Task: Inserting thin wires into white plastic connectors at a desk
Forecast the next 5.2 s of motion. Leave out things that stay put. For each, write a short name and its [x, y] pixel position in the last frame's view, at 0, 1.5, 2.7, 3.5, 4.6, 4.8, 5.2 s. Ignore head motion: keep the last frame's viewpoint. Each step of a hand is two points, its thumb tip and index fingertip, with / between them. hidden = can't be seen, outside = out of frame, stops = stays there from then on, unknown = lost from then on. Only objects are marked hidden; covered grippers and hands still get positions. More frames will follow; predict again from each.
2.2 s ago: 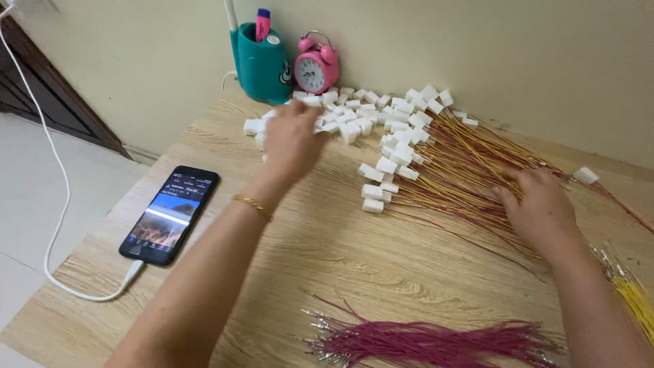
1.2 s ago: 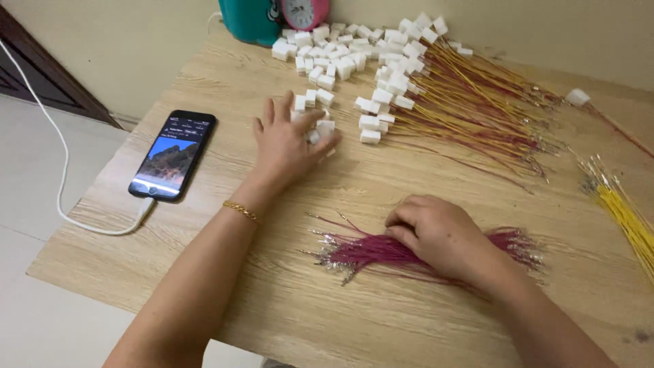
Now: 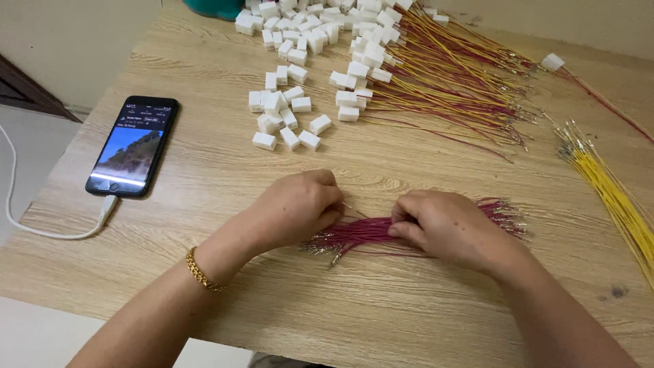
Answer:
white plastic connector: [320, 125] [320, 125] hidden [370, 123] [374, 138] stops
thin magenta wire: [353, 211] [383, 142] [397, 137] [399, 131] [409, 141] [408, 141] [401, 144]
left hand: [337, 215]/[335, 208] [379, 140]/[386, 109] [332, 109]/[325, 90] [362, 123]/[373, 105] [372, 151]/[376, 129] stops
right hand: [392, 232]/[404, 227] [388, 148]/[382, 145] [414, 143]/[409, 142] [411, 136]/[406, 135] [419, 145]/[416, 149] [417, 150]/[414, 154] [408, 146]/[408, 151]

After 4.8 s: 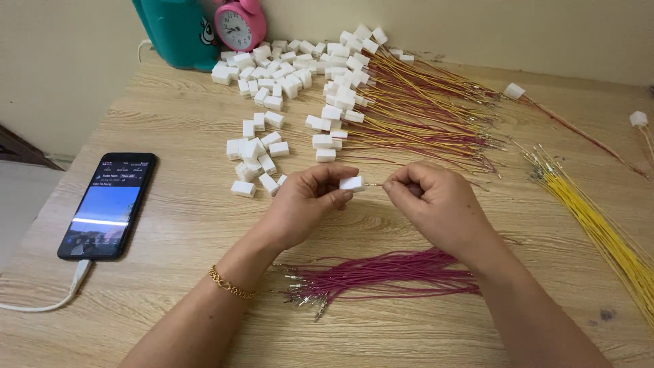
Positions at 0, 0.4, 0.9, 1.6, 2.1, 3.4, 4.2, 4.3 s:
thin magenta wire: [381, 185] [374, 189] [373, 191] [373, 189] [372, 190] [424, 203] [427, 205] [429, 206]
left hand: [351, 195]/[353, 173] [351, 195]/[353, 174] [351, 197]/[355, 177] [350, 196]/[354, 175] [354, 193]/[360, 175] [338, 199]/[346, 183] stops
right hand: [390, 193]/[388, 196] [381, 191]/[381, 195] [379, 192]/[382, 194] [376, 191]/[377, 195] [376, 187]/[378, 194] [582, 164]/[578, 170] [577, 178]/[576, 183] [581, 177]/[580, 180]

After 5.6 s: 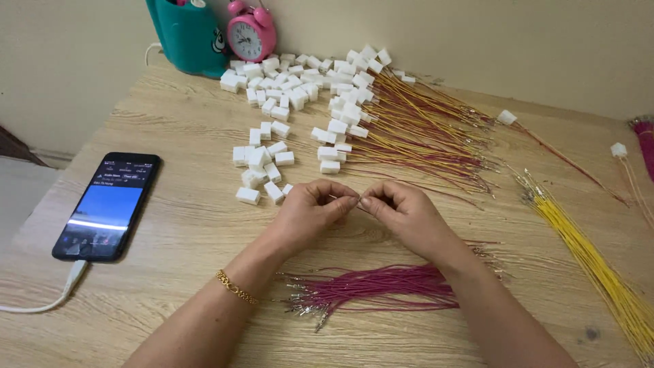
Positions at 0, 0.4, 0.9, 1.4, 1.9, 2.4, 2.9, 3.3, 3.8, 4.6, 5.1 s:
white plastic connector: hidden hidden [349, 201] [345, 192] [349, 196] [350, 197] [352, 197] [353, 197] [354, 200] [351, 170] hidden
thin magenta wire: [363, 211] [364, 212] [367, 211] [369, 196] [370, 203] [368, 205] [369, 204] [369, 204] [372, 195] [375, 180] hidden
thin yellow wire: [360, 199] [359, 202] [363, 195] [373, 192] [373, 197] [372, 198] [388, 198] [391, 198] [388, 201] [378, 176] hidden
left hand: [354, 203]/[354, 194] [354, 206]/[353, 200] [348, 195]/[349, 199] [341, 196]/[346, 177] [344, 203]/[351, 185] [344, 204]/[351, 189] [346, 202]/[353, 188] [347, 202]/[354, 188] [349, 204]/[356, 190] [347, 181]/[351, 161] [332, 126]/[335, 92]
right hand: [364, 199]/[361, 202] [367, 202]/[362, 200] [374, 200]/[370, 198] [387, 196]/[382, 191] [380, 199]/[381, 199] [377, 201]/[377, 201] [377, 198]/[377, 201] [376, 198]/[379, 199] [374, 201]/[373, 200] [396, 181]/[387, 180] [429, 159]/[428, 140]

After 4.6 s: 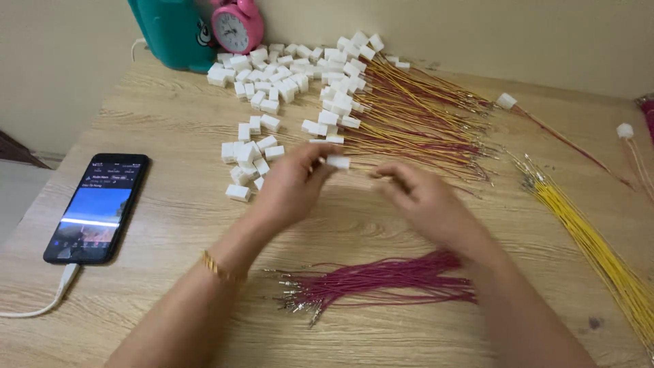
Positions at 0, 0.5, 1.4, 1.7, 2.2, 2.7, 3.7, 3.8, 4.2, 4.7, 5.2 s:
white plastic connector: [277, 186] [277, 186] [315, 191] [330, 193] hidden hidden hidden [340, 178] [334, 179] [343, 189] [338, 190]
thin magenta wire: hidden hidden [353, 243] [368, 197] [384, 184] [354, 184] [355, 186] [363, 180] [371, 173] [359, 183] [348, 191]
left hand: [334, 173]/[339, 153] [320, 117]/[322, 80] [312, 176]/[316, 157] [325, 172]/[348, 175] [327, 174]/[337, 183] [347, 179]/[350, 179] [342, 189]/[346, 182] [336, 181]/[345, 165] [336, 193]/[333, 153] [353, 206]/[347, 176] [352, 210]/[343, 175]
right hand: [385, 172]/[375, 170] [421, 147]/[420, 127] [371, 242]/[373, 241] [395, 217]/[392, 217] [446, 187]/[433, 190] [361, 187]/[355, 186] [368, 189]/[363, 186] [377, 182]/[373, 179] [384, 175]/[381, 173] [366, 186]/[364, 188] [354, 194]/[353, 194]

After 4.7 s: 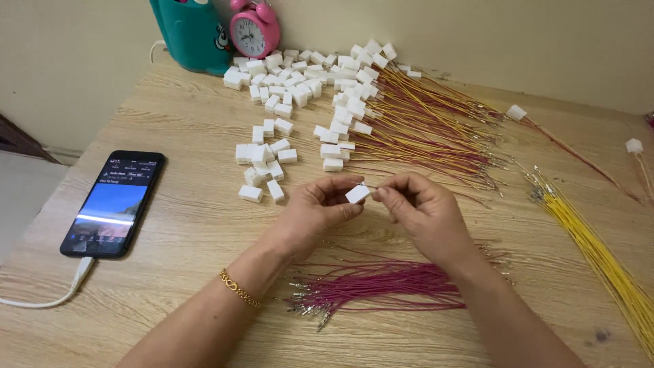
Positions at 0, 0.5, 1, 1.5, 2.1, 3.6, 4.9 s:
white plastic connector: [357, 194] [351, 195] [343, 181] [352, 186] [356, 193] [344, 187] [355, 206]
thin magenta wire: [374, 188] [363, 196] [379, 185] [377, 191] [375, 198] [420, 213] [376, 216]
thin yellow wire: hidden hidden hidden hidden hidden [558, 185] [383, 200]
left hand: [366, 211]/[361, 181] [365, 215]/[356, 180] [339, 185]/[346, 167] [347, 192]/[355, 174] [352, 198]/[361, 183] [343, 195]/[348, 179] [355, 192]/[360, 194]
right hand: [381, 192]/[379, 193] [369, 199]/[367, 199] [389, 192]/[386, 188] [384, 194]/[381, 191] [378, 197]/[380, 204] [569, 188]/[568, 187] [385, 204]/[391, 200]

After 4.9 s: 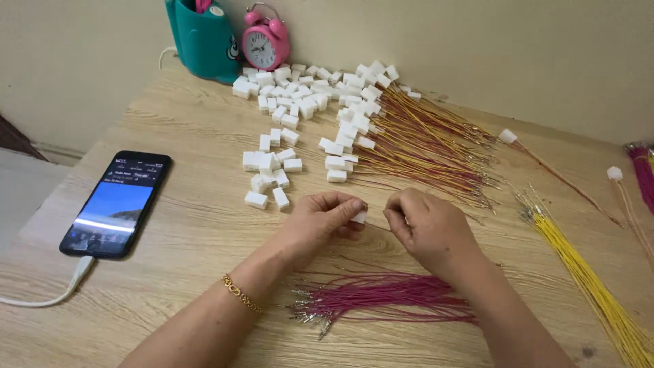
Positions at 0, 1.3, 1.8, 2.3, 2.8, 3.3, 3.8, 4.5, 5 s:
thin yellow wire: [386, 212] [379, 210] [394, 212] [402, 215] [396, 217] [395, 219] [398, 223] [392, 223] [373, 221]
left hand: [360, 202]/[363, 205] [361, 207]/[363, 211] [352, 209]/[362, 202] [356, 212]/[365, 205] [359, 213]/[364, 206] [361, 213]/[365, 206] [364, 219]/[368, 212] [359, 217]/[362, 210] [358, 217]/[363, 212]
right hand: [388, 215]/[394, 212] [386, 213]/[384, 213] [402, 214]/[402, 217] [393, 215]/[389, 214] [384, 217]/[382, 215] [383, 220]/[380, 219] [383, 221]/[379, 218] [380, 225]/[375, 223] [376, 224]/[373, 221]

